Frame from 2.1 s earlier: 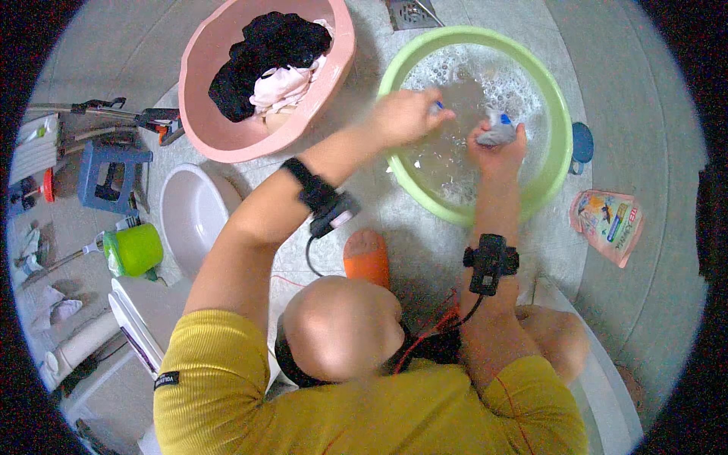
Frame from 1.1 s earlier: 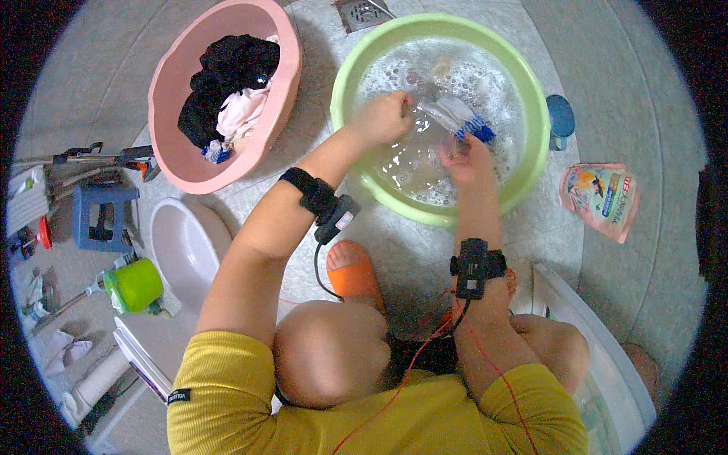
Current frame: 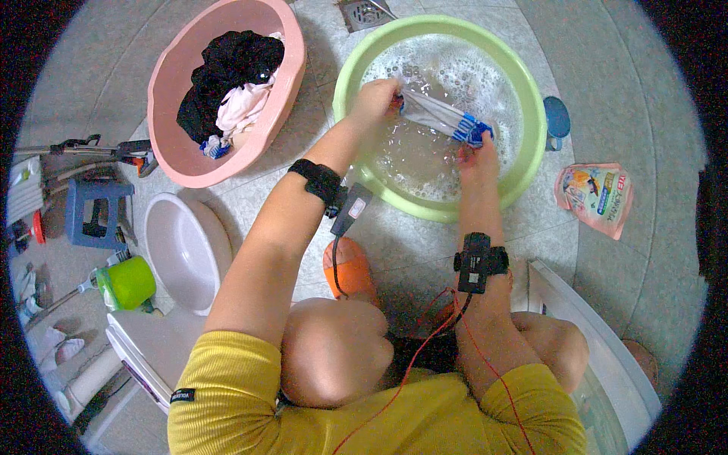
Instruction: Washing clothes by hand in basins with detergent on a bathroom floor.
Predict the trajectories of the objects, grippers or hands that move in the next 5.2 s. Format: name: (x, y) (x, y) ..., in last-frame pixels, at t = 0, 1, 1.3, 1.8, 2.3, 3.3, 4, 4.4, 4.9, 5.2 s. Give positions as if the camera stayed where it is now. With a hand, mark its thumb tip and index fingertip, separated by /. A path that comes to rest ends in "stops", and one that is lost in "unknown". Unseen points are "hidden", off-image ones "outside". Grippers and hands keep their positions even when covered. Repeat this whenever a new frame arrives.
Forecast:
grey and blue sock: (440, 116) (447, 118) (445, 117) (434, 113) (416, 109) (428, 107) (437, 114) (434, 113) (419, 109) (436, 109)
left hand: (398, 85)/(398, 94) (433, 84)/(435, 90) (448, 94)/(450, 101) (433, 81)/(443, 94) (415, 51)/(431, 80) (434, 102)/(430, 107) (428, 98)/(429, 94) (439, 121)/(430, 99) (404, 96)/(405, 86) (431, 109)/(435, 96)
right hand: (487, 128)/(477, 128) (492, 120)/(485, 125) (458, 104)/(451, 110) (473, 112)/(461, 110) (441, 123)/(433, 120) (437, 113)/(435, 110) (442, 118)/(449, 105) (445, 119)/(452, 103) (432, 112)/(436, 101) (440, 109)/(450, 102)

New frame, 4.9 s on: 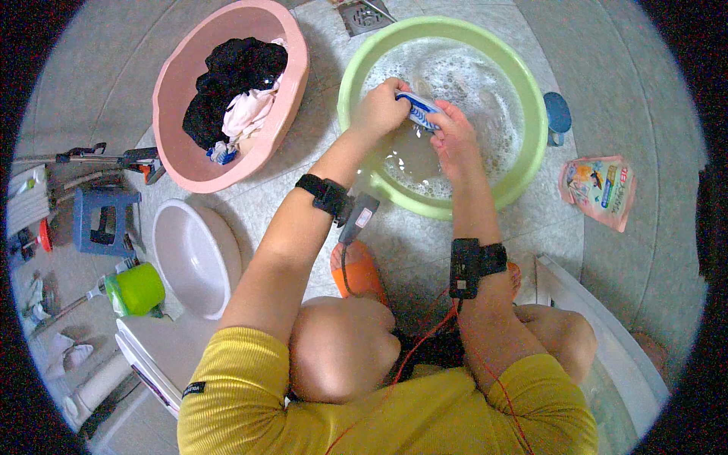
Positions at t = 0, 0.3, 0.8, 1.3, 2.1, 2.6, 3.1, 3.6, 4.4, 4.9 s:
grey and blue sock: (421, 110) (437, 110) (441, 112) (424, 108) (434, 105) (428, 85) (420, 92) (502, 122) (459, 108) (467, 105)
pink detergent pouch: (598, 189) (598, 189) (598, 189) (598, 189) (598, 189) (598, 189) (598, 189) (598, 189) (597, 185) (600, 168)
left hand: (405, 98)/(406, 88) (433, 110)/(436, 97) (433, 115)/(439, 94) (411, 103)/(414, 80) (418, 72)/(418, 93) (372, 52)/(380, 53) (347, 44)/(350, 44) (455, 96)/(450, 108) (450, 87)/(450, 102) (457, 78)/(470, 84)
right hand: (434, 113)/(437, 102) (442, 109)/(451, 102) (443, 117)/(457, 100) (424, 114)/(446, 101) (455, 100)/(436, 97) (474, 103)/(467, 101) (513, 122)/(507, 104) (563, 135)/(559, 124) (594, 185)/(585, 185) (613, 192)/(607, 189)

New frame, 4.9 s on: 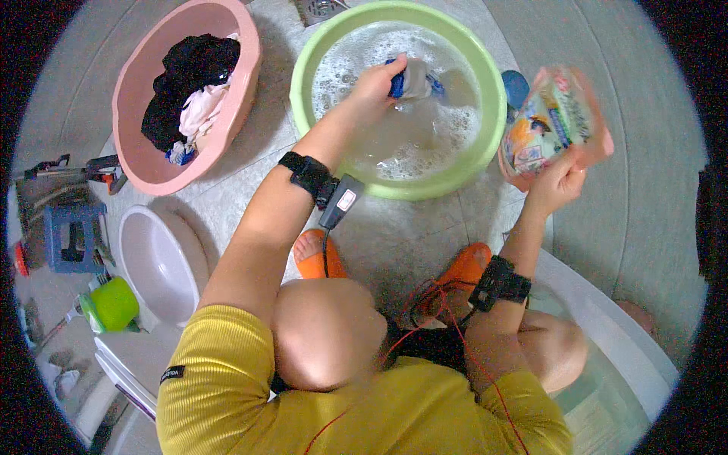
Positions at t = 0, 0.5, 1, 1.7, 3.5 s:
grey and blue sock: (414, 80) (420, 77) (412, 93) (412, 99) (412, 81)
pink detergent pouch: (554, 125) (485, 111) (462, 108) (451, 111) (562, 168)
left hand: (402, 55)/(416, 60) (409, 46)/(425, 58) (415, 63)/(426, 74) (409, 64)/(426, 73) (407, 53)/(426, 66)
right hand: (571, 147)/(564, 146) (508, 104)/(510, 102) (489, 88)/(490, 88) (470, 87)/(474, 90) (452, 109)/(440, 102)

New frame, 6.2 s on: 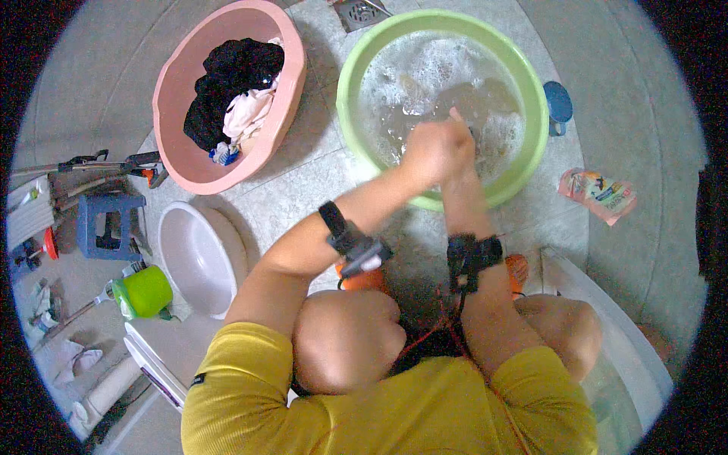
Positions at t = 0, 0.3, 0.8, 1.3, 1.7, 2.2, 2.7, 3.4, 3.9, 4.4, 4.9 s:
grey and blue sock: (470, 136) (459, 132) (440, 126) (458, 133) hidden hidden hidden (426, 158) (414, 147) (417, 132) (421, 116)
left hand: (452, 125)/(446, 124) (452, 127)/(447, 128) (438, 103)/(436, 110) (441, 111)/(440, 114) (461, 129)/(445, 133) (453, 136)/(450, 134) (452, 131)/(441, 137) (440, 126)/(437, 126) (440, 117)/(434, 120) (458, 137)/(437, 138) (410, 87)/(408, 87)
right hand: (420, 121)/(419, 119) (439, 116)/(427, 116) (469, 113)/(447, 109) (474, 115)/(452, 112) (447, 118)/(428, 115) (432, 131)/(423, 123) (433, 124)/(418, 122) (430, 127)/(419, 124) (430, 124)/(413, 121) (444, 118)/(421, 116) (412, 127)/(422, 115)

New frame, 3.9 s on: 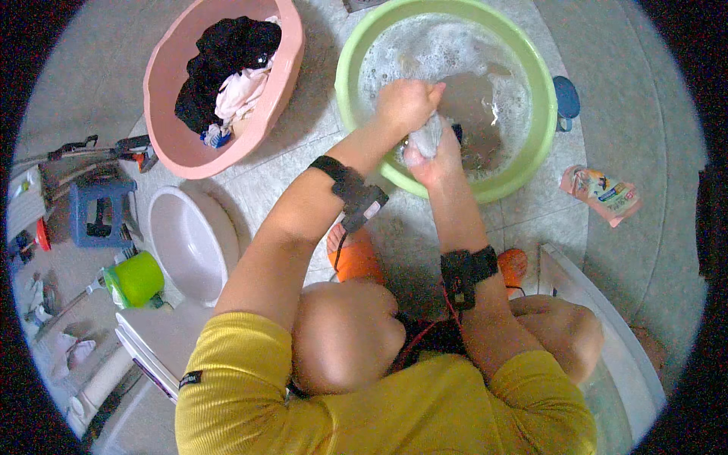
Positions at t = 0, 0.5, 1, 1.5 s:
grey and blue sock: (427, 134) (432, 118) (437, 102) (453, 99)
left hand: (457, 105)/(449, 108) (475, 128)/(452, 126) (428, 71)/(426, 71) (435, 97)/(434, 99)
right hand: (445, 112)/(428, 107) (461, 106)/(436, 102) (426, 113)/(437, 101) (480, 92)/(458, 92)

